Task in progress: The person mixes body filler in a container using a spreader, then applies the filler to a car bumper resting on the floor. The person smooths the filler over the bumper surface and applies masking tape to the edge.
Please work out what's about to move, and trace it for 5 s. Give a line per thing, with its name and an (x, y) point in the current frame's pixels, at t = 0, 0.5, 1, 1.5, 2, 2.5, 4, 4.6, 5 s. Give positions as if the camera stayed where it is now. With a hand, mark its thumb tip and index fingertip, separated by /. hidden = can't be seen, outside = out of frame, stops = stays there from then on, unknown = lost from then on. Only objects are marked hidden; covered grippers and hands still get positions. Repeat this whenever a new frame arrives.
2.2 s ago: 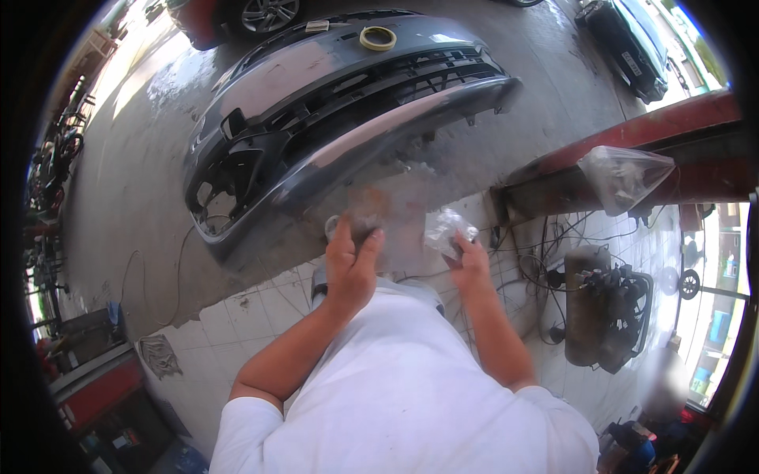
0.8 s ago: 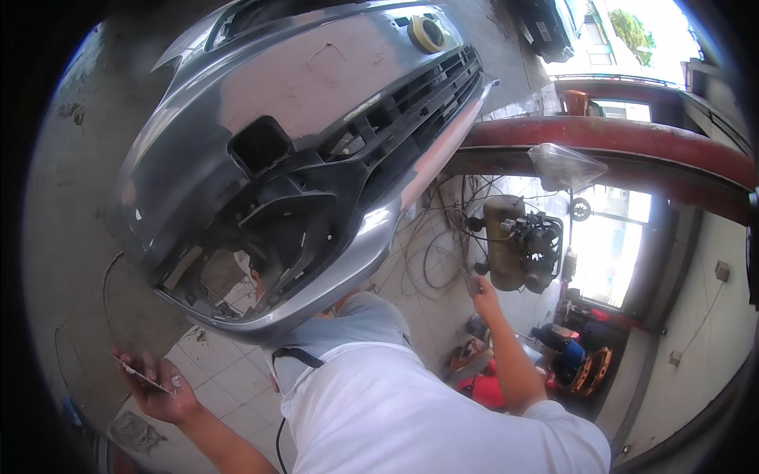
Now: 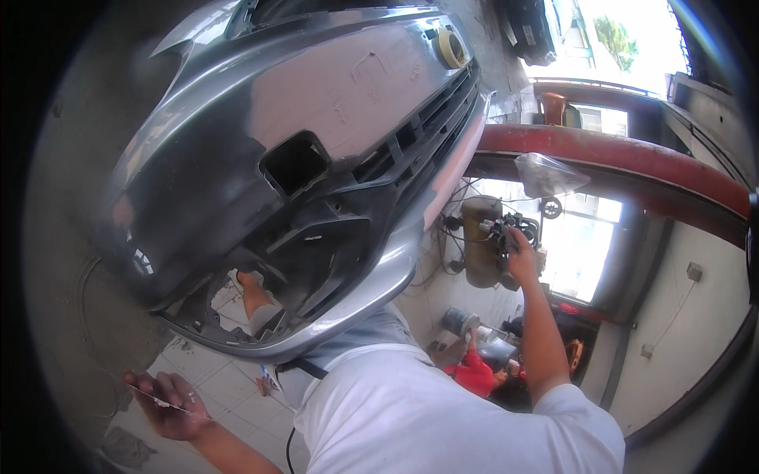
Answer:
large metal mixing plate: (166, 402) (200, 295) (336, 178) (270, 176) (297, 158) (290, 165) (295, 160) (360, 148) (486, 161)
small filler spreader: (511, 242) (462, 92) (355, 55) (423, 68) (412, 111) (389, 44) (362, 45) (477, 157) (462, 155)
left hand: (136, 393)/(127, 368) (186, 360)/(141, 331) (331, 201)/(298, 177) (250, 178)/(240, 160) (278, 163)/(273, 149) (269, 170)/(267, 154) (276, 163)/(270, 148) (343, 165)/(309, 140) (475, 185)/(435, 141)
right hand: (511, 250)/(508, 229) (478, 112)/(463, 80) (377, 61)/(345, 53) (434, 81)/(411, 66) (433, 114)/(413, 100) (422, 49)/(396, 38) (397, 51)/(368, 41) (472, 174)/(489, 161) (463, 172)/(476, 143)

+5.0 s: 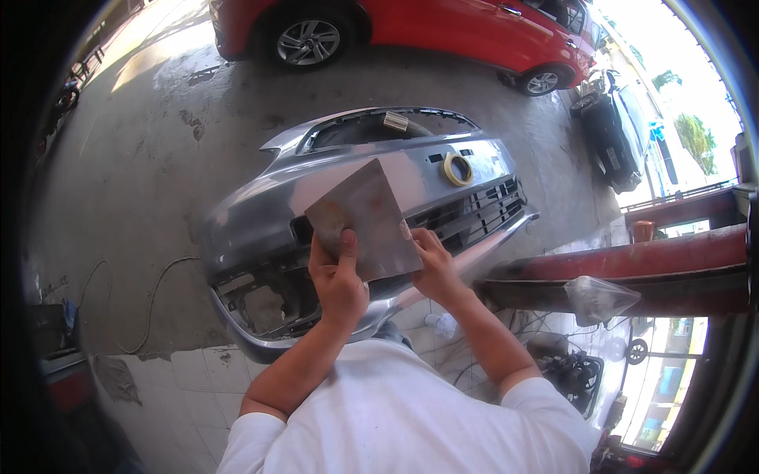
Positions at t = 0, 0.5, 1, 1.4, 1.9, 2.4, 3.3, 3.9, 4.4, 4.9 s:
large metal mixing plate: (364, 223) (355, 208) (351, 235) (282, 205) (320, 220) (314, 229) (309, 231) stops
small filler spreader: (409, 241) (415, 264) (428, 229) (396, 217) (367, 218) (379, 166) (376, 179) (402, 165) (397, 226) (331, 199)
left hand: (339, 228)/(333, 210) (344, 211)/(342, 196) (348, 238)/(346, 228) (272, 217)/(273, 208) (300, 221)/(311, 218) (294, 229)/(309, 224) (293, 230)/(306, 222) (288, 232)/(301, 223) stops
right hand: (420, 258)/(409, 228) (408, 242)/(383, 254) (425, 241)/(425, 218) (404, 226)/(382, 214) (378, 226)/(359, 217) (391, 173)/(369, 165) (396, 185)/(379, 178) (412, 169)/(395, 165) (411, 233)/(395, 219) (349, 199)/(333, 196)

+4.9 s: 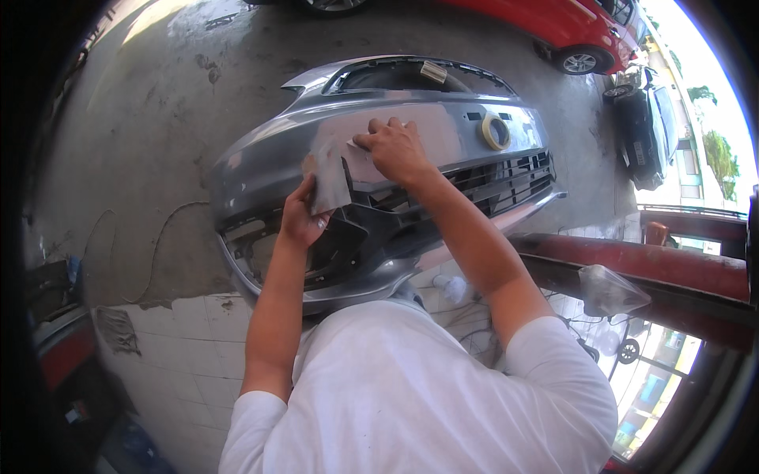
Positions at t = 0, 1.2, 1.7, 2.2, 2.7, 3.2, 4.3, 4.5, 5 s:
small filler spreader: (359, 145) (431, 175) (407, 138) (442, 129) (439, 179) (410, 122) (402, 173) (441, 174) (430, 119)
right hand: (380, 147)/(362, 142) (443, 186)/(424, 168) (428, 148)/(409, 136) (454, 136)/(436, 125) (452, 189)/(437, 172) (432, 131)/(412, 120) (413, 181)/(396, 167) (454, 182)/(439, 164) (451, 126)/(431, 116)

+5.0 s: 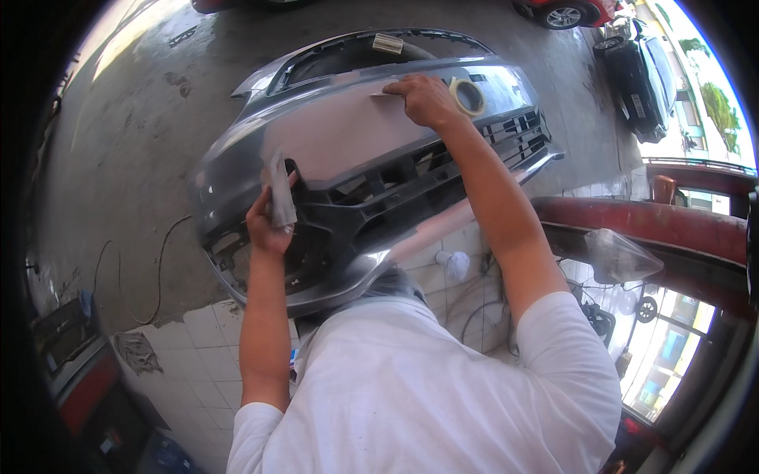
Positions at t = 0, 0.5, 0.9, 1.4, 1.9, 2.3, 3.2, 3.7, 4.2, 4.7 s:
large metal mixing plate: (280, 190) (295, 180) (333, 155) (362, 162) (278, 175) (289, 173) (300, 180) stops
small filler spreader: (385, 95) (417, 177) (411, 218) (441, 156) (421, 104) (413, 126) (431, 163) (393, 98) (422, 119) (399, 144)
left hand: (262, 190)/(279, 170) (272, 187)/(275, 174) (320, 169)/(312, 148) (362, 179)/(347, 155) (255, 179)/(253, 169) (272, 172)/(278, 164) (285, 176)/(293, 168) stops
right hand: (410, 97)/(386, 92) (423, 201)/(409, 174) (401, 250)/(414, 244) (437, 181)/(424, 159) (436, 115)/(411, 102) (433, 136)/(412, 121) (447, 167)/(427, 149) (413, 105)/(392, 95) (435, 130)/(411, 115) (415, 153)/(393, 137)

